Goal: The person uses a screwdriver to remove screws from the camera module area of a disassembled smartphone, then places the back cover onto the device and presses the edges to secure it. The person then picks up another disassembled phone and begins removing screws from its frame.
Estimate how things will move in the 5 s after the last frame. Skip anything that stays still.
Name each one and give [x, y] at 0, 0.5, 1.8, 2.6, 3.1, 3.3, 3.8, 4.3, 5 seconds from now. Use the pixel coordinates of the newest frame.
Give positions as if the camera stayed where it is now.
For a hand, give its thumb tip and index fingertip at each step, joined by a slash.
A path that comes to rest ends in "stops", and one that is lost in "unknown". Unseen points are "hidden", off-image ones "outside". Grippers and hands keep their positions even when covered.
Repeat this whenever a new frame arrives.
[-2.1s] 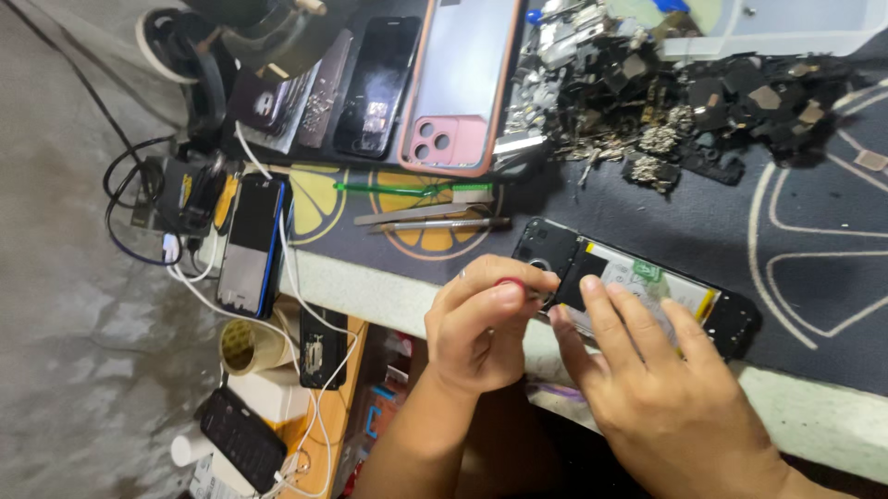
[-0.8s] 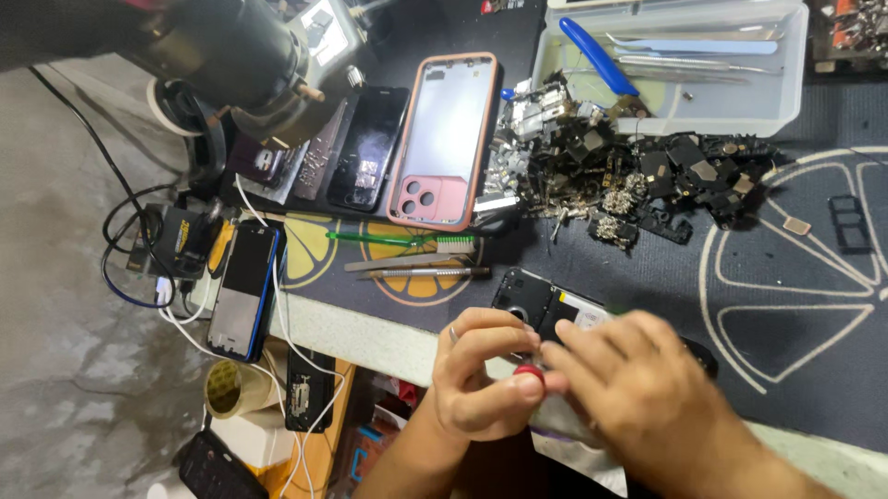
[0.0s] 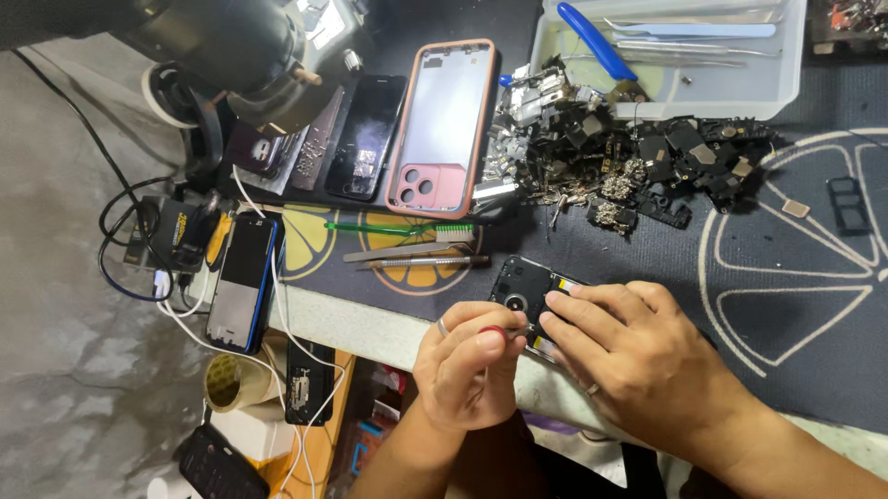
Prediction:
red-capped precision screwdriver: [508, 334] [464, 311] [486, 313] [474, 318] [474, 319] [478, 320] [468, 317] [483, 322] [483, 319]
left hand: [519, 327]/[495, 325] [473, 318]/[397, 296] [491, 322]/[418, 295] [473, 325]/[396, 309] [476, 326]/[395, 313] [481, 327]/[401, 314] [470, 323]/[393, 310] [490, 332]/[410, 317] [505, 329]/[412, 318]
right hand: [558, 355]/[549, 314] [558, 345]/[555, 308] [571, 337]/[571, 319] [582, 326]/[580, 315] [575, 331]/[581, 319] [579, 332]/[582, 321] [588, 319]/[582, 313] stops

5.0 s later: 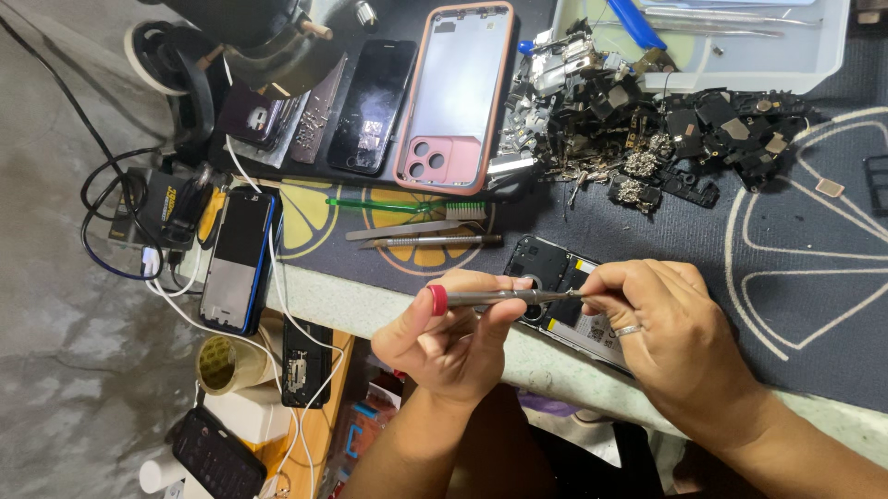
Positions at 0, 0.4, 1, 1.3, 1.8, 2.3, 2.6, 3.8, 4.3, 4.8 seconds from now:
red-capped precision screwdriver: [499, 297] [499, 299] [505, 304] [507, 299] [472, 302] [431, 299] [449, 295] [491, 282] [502, 286] [512, 299]
black smartphone with exposed battery: [613, 312] [613, 312] [613, 312] [613, 312] [613, 312] [608, 306] [615, 311] [623, 305] [634, 310] [637, 311]
left hand: [519, 307]/[426, 295] [515, 309]/[424, 298] [535, 318]/[437, 308] [539, 308]/[441, 299] [506, 305]/[410, 308] [461, 300]/[379, 297] [486, 294]/[415, 277] [523, 291]/[472, 276] [513, 276]/[491, 269] [534, 306]/[503, 305]
right hand: [597, 300]/[595, 289] [601, 299]/[599, 287] [602, 301]/[599, 287] [600, 299]/[596, 285] [601, 302]/[607, 296] [569, 359]/[527, 309] [570, 360]/[537, 307] [580, 363]/[544, 306] [581, 370]/[546, 306] [591, 371]/[550, 312]

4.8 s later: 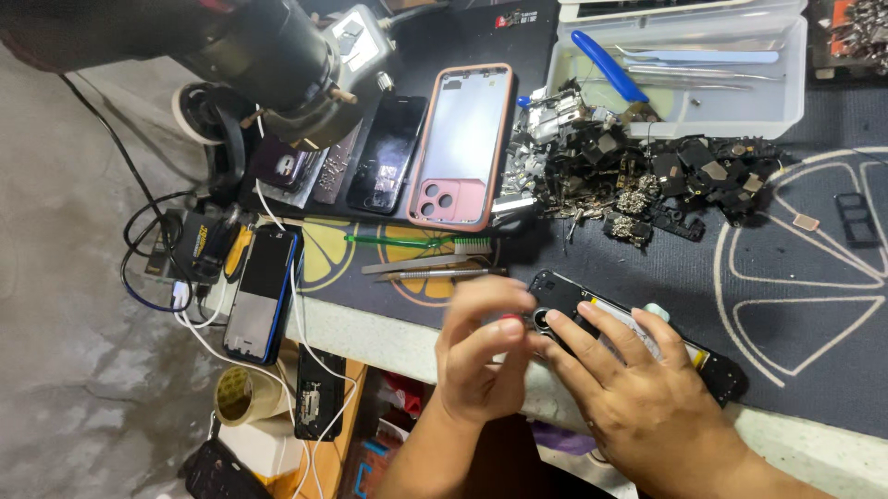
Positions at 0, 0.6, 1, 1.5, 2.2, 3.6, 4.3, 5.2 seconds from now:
red-capped precision screwdriver: [518, 323] [524, 336] [518, 334] [473, 327] [484, 303] [493, 311] [488, 329] [505, 346]
black smartphone with exposed battery: [633, 340] [641, 340] [646, 342] [637, 351] [619, 356] stops
left hand: [537, 331]/[509, 327] [544, 324]/[523, 328] [534, 322]/[512, 327] [504, 318]/[468, 306] [500, 307]/[422, 284] [511, 318]/[435, 291] [490, 338]/[403, 329] [505, 362]/[435, 366]
right hand: [591, 396]/[553, 339] [585, 392]/[555, 340] [589, 389]/[554, 334] [563, 384]/[552, 345] [569, 343]/[569, 321] [574, 341]/[575, 324] [599, 319]/[584, 319] [603, 318]/[588, 322]

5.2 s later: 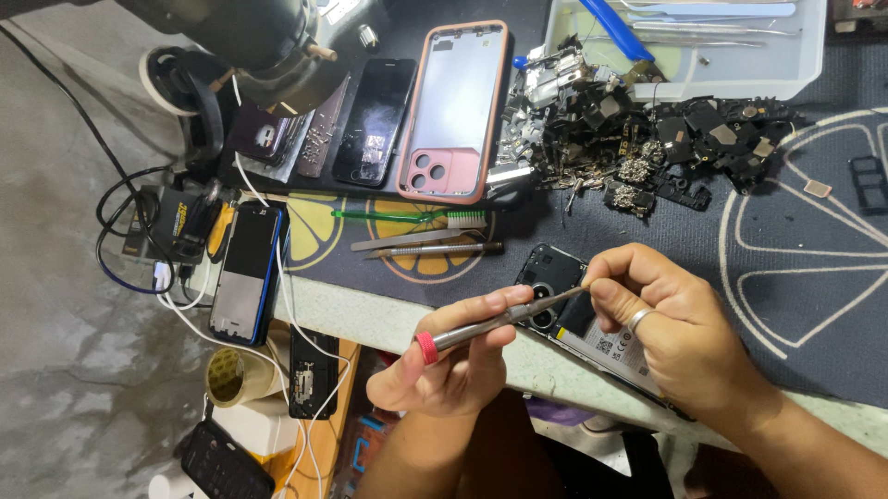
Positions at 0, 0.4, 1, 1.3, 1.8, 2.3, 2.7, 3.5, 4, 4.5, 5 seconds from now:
red-capped precision screwdriver: [497, 320] [491, 311] [440, 282] [458, 298] [461, 302] [467, 300] [475, 301] [490, 311] [482, 303] [484, 309] [491, 315]
black smartphone with exposed battery: [619, 331] [619, 331] [613, 313] [605, 319] [599, 315] [603, 316] [607, 319] [612, 321] [617, 325] stops
left hand: [498, 337]/[422, 344] [516, 317]/[426, 321] [466, 288]/[384, 285] [493, 301]/[437, 287] [492, 306]/[442, 288] [495, 303]/[455, 286] [505, 305]/[470, 290] [506, 308]/[475, 307] [494, 301]/[470, 290] [511, 323]/[468, 308] [514, 309]/[477, 316]
right hand: [600, 287]/[585, 292] [603, 289]/[583, 287] [545, 351]/[545, 312] [540, 348]/[532, 308] [541, 347]/[533, 309] [541, 346]/[536, 308] [543, 348]/[538, 310] [544, 347]/[541, 314] stops

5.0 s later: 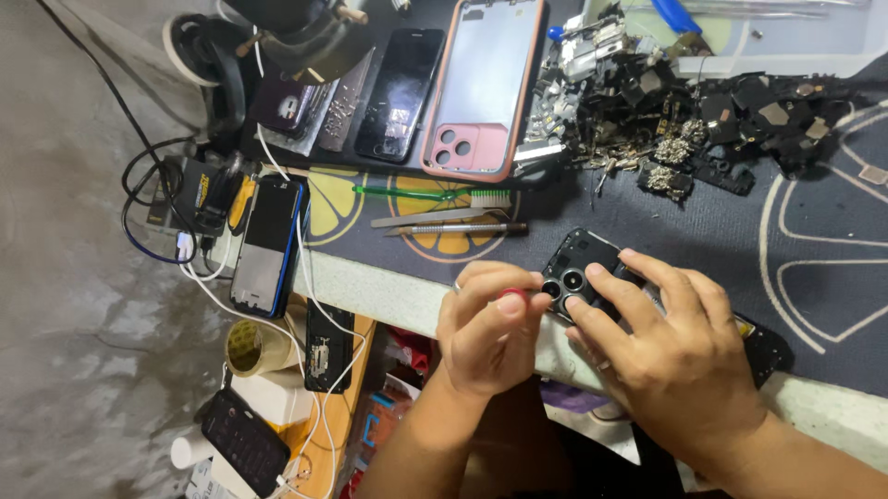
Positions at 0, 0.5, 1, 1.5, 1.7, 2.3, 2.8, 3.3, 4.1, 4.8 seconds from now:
red-capped precision screwdriver: [524, 299] [524, 299] [475, 278] [503, 275] [509, 277] [516, 284] [518, 284] [517, 281] [513, 287] [513, 290]
black smartphone with exposed battery: [658, 312] [688, 322] [688, 334] [665, 327] stops
left hand: [546, 294]/[513, 299] [545, 292]/[509, 293] [491, 279]/[411, 275] [506, 274]/[429, 262] [509, 280]/[437, 261] [524, 292]/[456, 269] [529, 293]/[461, 269] [521, 289]/[452, 265] [513, 296]/[436, 267] [515, 297]/[438, 275]
right hand: [577, 335]/[575, 301] [584, 342]/[580, 301] [576, 335]/[581, 305] [589, 309]/[595, 281] [589, 309]/[594, 286] [597, 303]/[603, 288] [599, 306]/[608, 292] [610, 298]/[618, 288] [628, 304]/[667, 259] [625, 303]/[671, 259]

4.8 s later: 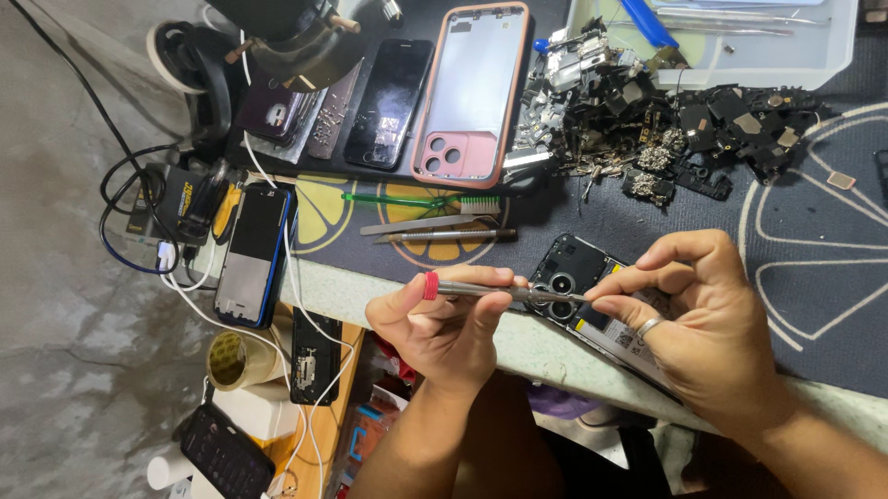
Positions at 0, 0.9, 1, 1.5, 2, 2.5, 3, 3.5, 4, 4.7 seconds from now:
red-capped precision screwdriver: [498, 291] [512, 299] [509, 299] [507, 297] [477, 292] [473, 311] [490, 319] [505, 311] [511, 302] [507, 324]
black smartphone with exposed battery: [634, 326] [634, 326] [634, 326] [634, 326] [634, 326] [630, 314] [622, 303] [621, 309] [626, 310] [612, 328]
left hand: [500, 299]/[424, 278] [536, 309]/[443, 299] [535, 307]/[438, 300] [535, 310]/[440, 300] [503, 298]/[417, 289] [491, 309]/[420, 323] [515, 317]/[464, 310] [538, 316]/[500, 309] [541, 296]/[506, 290] [520, 320]/[497, 311]
right hand: [607, 303]/[649, 259] [613, 296]/[655, 258] [611, 299]/[653, 262] [609, 298]/[647, 260] [602, 298]/[626, 256] [571, 345]/[564, 303] [568, 344]/[560, 302] [566, 345]/[562, 307] [571, 349]/[565, 306] [572, 354]/[581, 288]

